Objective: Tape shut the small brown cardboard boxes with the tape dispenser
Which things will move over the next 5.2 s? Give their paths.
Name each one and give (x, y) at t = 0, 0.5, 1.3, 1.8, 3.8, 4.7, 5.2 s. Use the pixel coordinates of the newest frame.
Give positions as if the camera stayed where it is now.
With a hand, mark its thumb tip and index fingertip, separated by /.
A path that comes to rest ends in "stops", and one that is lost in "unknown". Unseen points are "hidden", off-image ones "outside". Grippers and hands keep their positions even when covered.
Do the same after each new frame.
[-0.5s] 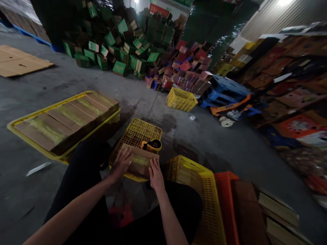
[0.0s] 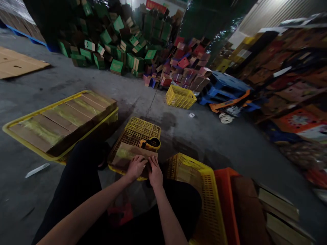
left hand: (144, 164)/(148, 161) (134, 160)/(139, 158) (118, 155)/(122, 149) (117, 155)/(121, 148) (126, 159)/(121, 146) (120, 153)/(121, 146) (121, 155)/(117, 146)
right hand: (149, 165)/(148, 158) (149, 164)/(149, 156) (145, 163)/(147, 155) (132, 159)/(131, 151) unknown

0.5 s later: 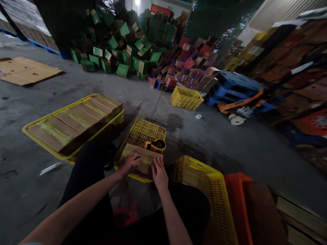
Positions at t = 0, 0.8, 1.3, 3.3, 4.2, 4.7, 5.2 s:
left hand: (139, 161)/(143, 160) (123, 156)/(127, 150) (122, 157)/(126, 149) (131, 161)/(126, 148) (125, 155)/(126, 147) (126, 156)/(122, 147) (125, 155)/(124, 149)
right hand: (154, 166)/(154, 159) (150, 165)/(151, 157) (136, 161)/(136, 152) unknown

